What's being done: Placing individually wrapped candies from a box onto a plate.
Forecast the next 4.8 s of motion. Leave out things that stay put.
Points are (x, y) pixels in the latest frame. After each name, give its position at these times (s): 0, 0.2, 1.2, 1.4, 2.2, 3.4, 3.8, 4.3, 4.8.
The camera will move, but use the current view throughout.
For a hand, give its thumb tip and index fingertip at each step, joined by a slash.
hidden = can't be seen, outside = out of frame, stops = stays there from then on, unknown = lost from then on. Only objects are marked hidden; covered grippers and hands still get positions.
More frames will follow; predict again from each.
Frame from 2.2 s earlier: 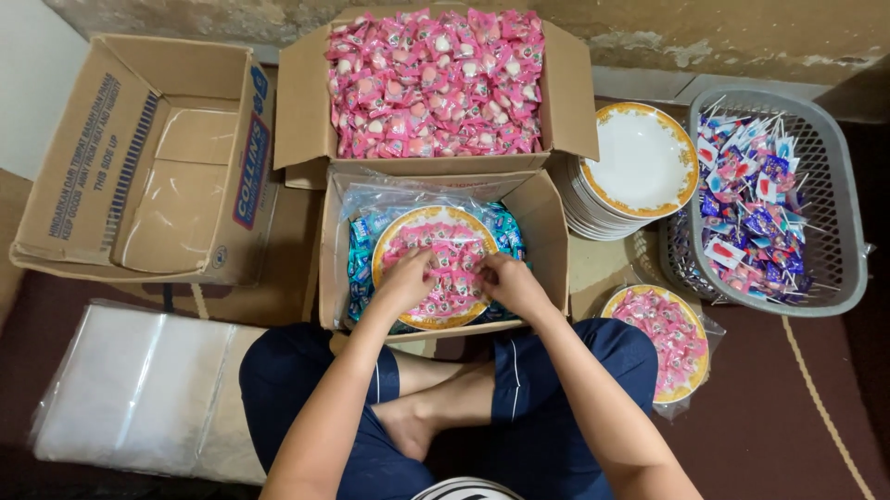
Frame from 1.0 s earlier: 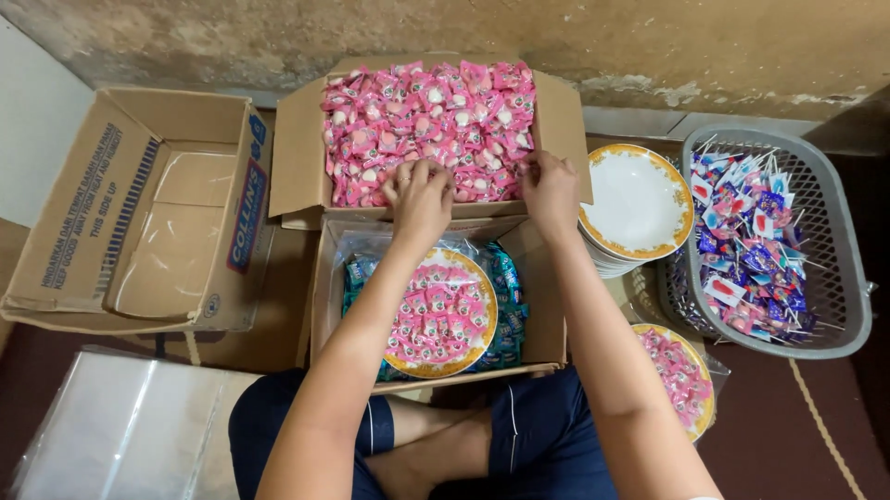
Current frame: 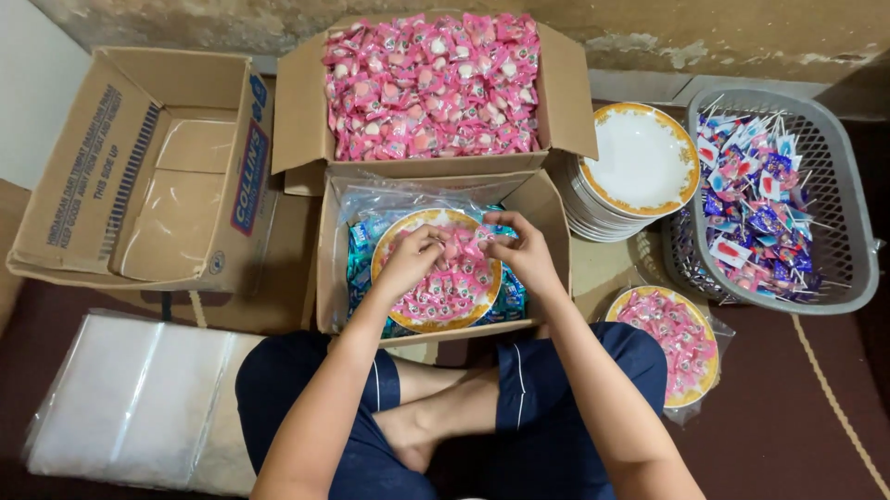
pink wrapped candy: (444, 239) (445, 256) (452, 257) (452, 253) (459, 257) hidden hidden hidden hidden
pink wrapped candy: (484, 239) (476, 254) (480, 282) (480, 276) (483, 274) hidden hidden hidden hidden
pink wrapped candy: hidden hidden hidden hidden hidden hidden (391, 123) (426, 181) (404, 247)
pink wrapped candy: hidden hidden hidden hidden hidden hidden (508, 114) (468, 172) (466, 238)
left hand: (440, 248)/(449, 238) (433, 258)/(446, 243) (445, 268)/(454, 256) (446, 265)/(452, 253) (446, 259)/(469, 261) (413, 145)/(397, 122) (404, 135)/(398, 116) (417, 194)/(421, 177) (408, 255)/(413, 250)
right hand: (483, 250)/(488, 216) (485, 258)/(486, 231) (480, 287)/(488, 283) (482, 288)/(487, 275) (483, 288)/(483, 273) (495, 128)/(497, 110) (503, 111)/(505, 99) (469, 180)/(468, 168) (462, 245)/(462, 238)

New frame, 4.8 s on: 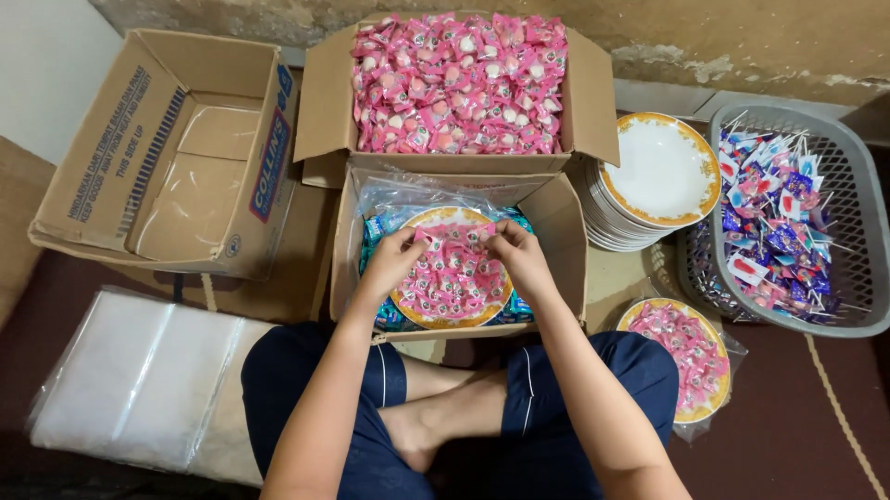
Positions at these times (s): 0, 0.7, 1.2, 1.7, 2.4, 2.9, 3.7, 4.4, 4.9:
pink wrapped candy: (421, 240) (419, 279) (417, 274) (413, 277) hidden hidden hidden hidden hidden
pink wrapped candy: (485, 235) (466, 274) (450, 274) (456, 263) hidden hidden hidden hidden hidden
left hand: (425, 248)/(431, 245) (419, 288)/(425, 280) (420, 280)/(420, 276) (420, 297)/(410, 275) (425, 303)/(433, 284) (430, 306)/(437, 285) (430, 299)/(445, 282) (431, 177)/(428, 162) (427, 148)/(416, 134)
right hand: (481, 241)/(481, 234) (463, 283)/(457, 273) (448, 290)/(443, 280) (460, 269)/(456, 259) (472, 303)/(468, 287) (498, 271)/(493, 263) (465, 305)/(461, 292) (544, 188)/(540, 187) (544, 117)/(554, 107)

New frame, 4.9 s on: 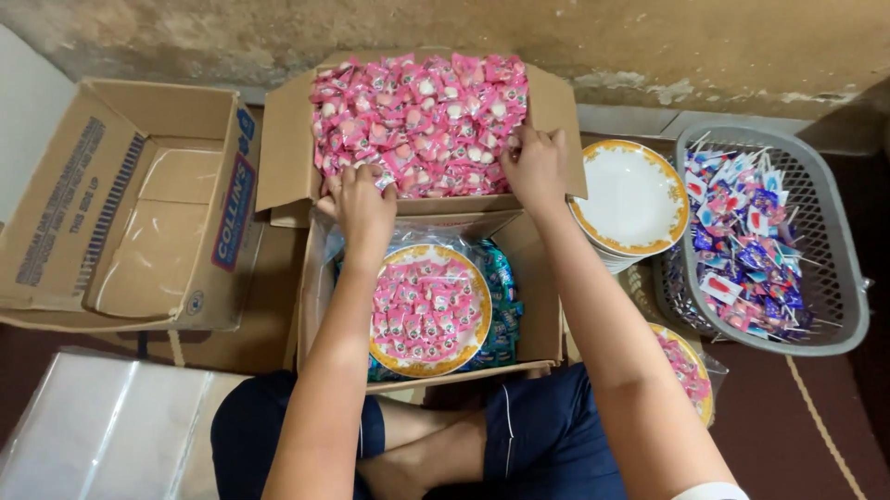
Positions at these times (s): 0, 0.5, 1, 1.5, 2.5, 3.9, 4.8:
pink wrapped candy: (382, 179) (369, 202) (428, 287) (433, 322) (433, 317) hidden hidden
pink wrapped candy: hidden (522, 139) (485, 277) (472, 320) (465, 318) hidden hidden
pink wrapped candy: hidden hidden hidden hidden hidden (394, 220) (394, 333)
pink wrapped candy: hidden hidden hidden hidden hidden (512, 170) (438, 315)
left hand: (391, 191)/(378, 178) (380, 205)/(372, 192) (432, 308)/(431, 283) (436, 339)/(435, 323) (428, 332)/(437, 325) (395, 213)/(398, 203) (396, 346)/(395, 340)
right hand: (507, 154)/(516, 144) (520, 133)/(519, 127) (480, 285)/(479, 273) (475, 329)/(472, 312) (471, 332)/(467, 316) (511, 172)/(517, 155) (444, 321)/(436, 308)

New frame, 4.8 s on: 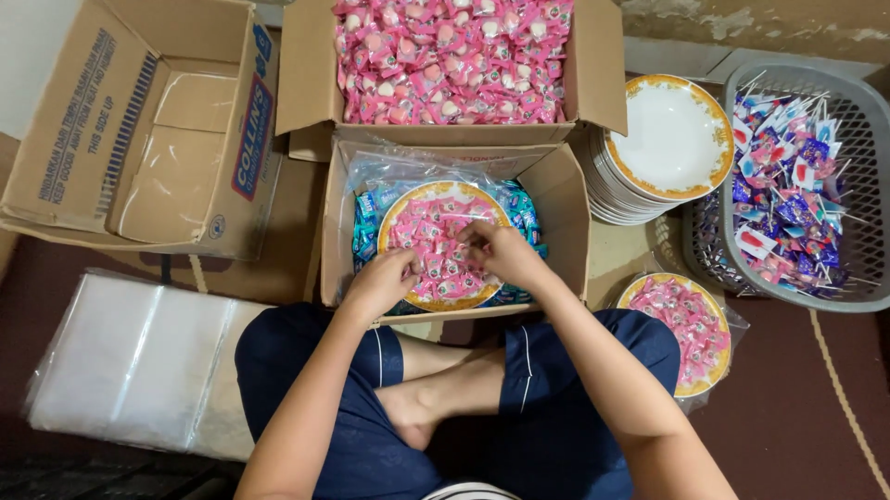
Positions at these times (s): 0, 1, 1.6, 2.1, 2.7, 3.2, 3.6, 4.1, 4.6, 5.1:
pink wrapped candy: hidden hidden hidden hidden (429, 83) (445, 196) (448, 225) (443, 227) (447, 225) (441, 235)
pink wrapped candy: hidden hidden hidden hidden (533, 92) (489, 200) (485, 231) (490, 226) stops
left hand: (417, 280)/(416, 274) (422, 291)/(425, 284) (422, 136)/(421, 124) (437, 103)/(434, 69) (437, 87)/(438, 72) (443, 206)/(446, 168) (453, 238)/(454, 233) (443, 240)/(442, 230) (432, 227)/(454, 221) (444, 247)/(448, 234)
right hand: (467, 256)/(460, 243) (474, 268)/(473, 249) (535, 122)/(539, 111) (530, 87)/(535, 60) (529, 86)/(526, 81) (503, 213)/(490, 177) (492, 242)/(490, 235) (502, 234)/(495, 223) stops

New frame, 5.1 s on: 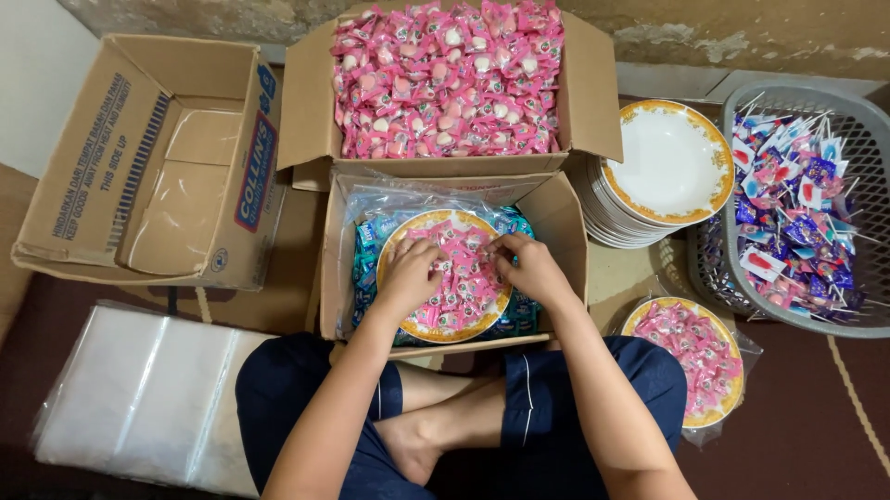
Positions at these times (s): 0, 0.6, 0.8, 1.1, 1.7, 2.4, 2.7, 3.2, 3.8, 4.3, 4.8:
pink wrapped candy: hidden hidden hidden (507, 116) (524, 164) (457, 280) (458, 272) hidden hidden hidden hidden
pink wrapped candy: hidden hidden hidden hidden hidden hidden hidden hidden (435, 119) (399, 199) (414, 256)
pink wrapped candy: hidden hidden hidden hidden hidden hidden hidden hidden (511, 117) (513, 152) (463, 253)
left hand: (442, 276)/(445, 263) (442, 275)/(452, 260) (441, 276)/(453, 257) (439, 271)/(447, 262) (431, 260)/(439, 250) (416, 200)/(420, 189) (409, 207)/(414, 197) (443, 150)/(452, 118) (445, 129)/(449, 116) (410, 212)/(399, 193) (412, 273)/(412, 246)
right hand: (498, 261)/(492, 251) (522, 163)/(523, 162) (512, 127)/(507, 112) (497, 118)/(502, 105) (540, 164)/(551, 133) (447, 291)/(450, 285) (451, 283)/(453, 278) (507, 179)/(510, 174) (511, 129)/(514, 114) (536, 141)/(530, 152) (466, 258)/(461, 237)

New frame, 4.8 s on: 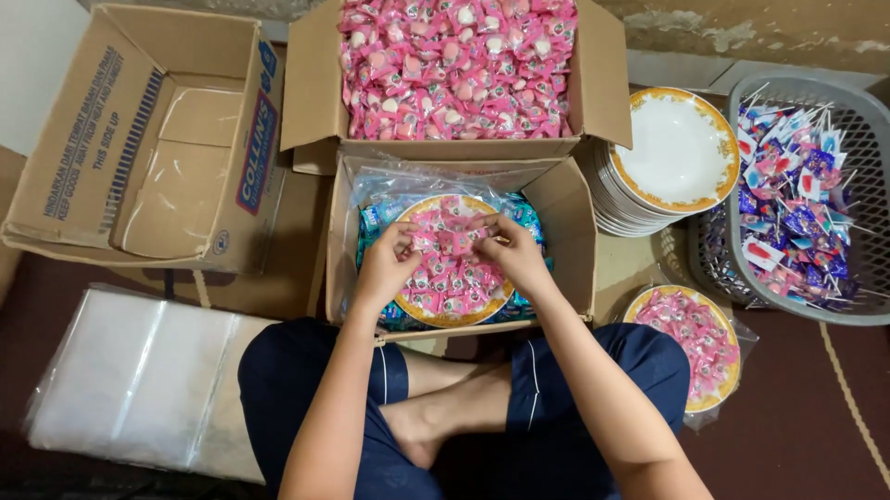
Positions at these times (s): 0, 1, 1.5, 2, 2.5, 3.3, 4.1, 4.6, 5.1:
pink wrapped candy: (420, 242) (410, 259) (415, 248) hidden hidden hidden hidden hidden hidden
pink wrapped candy: (471, 239) (462, 258) (479, 240) hidden hidden hidden hidden hidden hidden
pink wrapped candy: hidden hidden hidden hidden (453, 105) (421, 214) (421, 226) (426, 215) (427, 217)
pink wrapped candy: hidden hidden hidden hidden (526, 88) (492, 237) (487, 226) stops
left hand: (418, 259)/(418, 232) (415, 274)/(410, 260) (428, 250)/(408, 233) (452, 135)/(450, 113) (459, 125)/(459, 105) (422, 220)/(420, 204) (421, 232)/(420, 225) (422, 222)/(423, 209) (427, 224)/(430, 214)
right hand: (474, 244)/(469, 223) (464, 267)/(457, 254) (480, 244)/(475, 234) (524, 117)/(517, 90) (517, 102)/(518, 84) (501, 246)/(495, 242) (488, 230)/(485, 226) stops

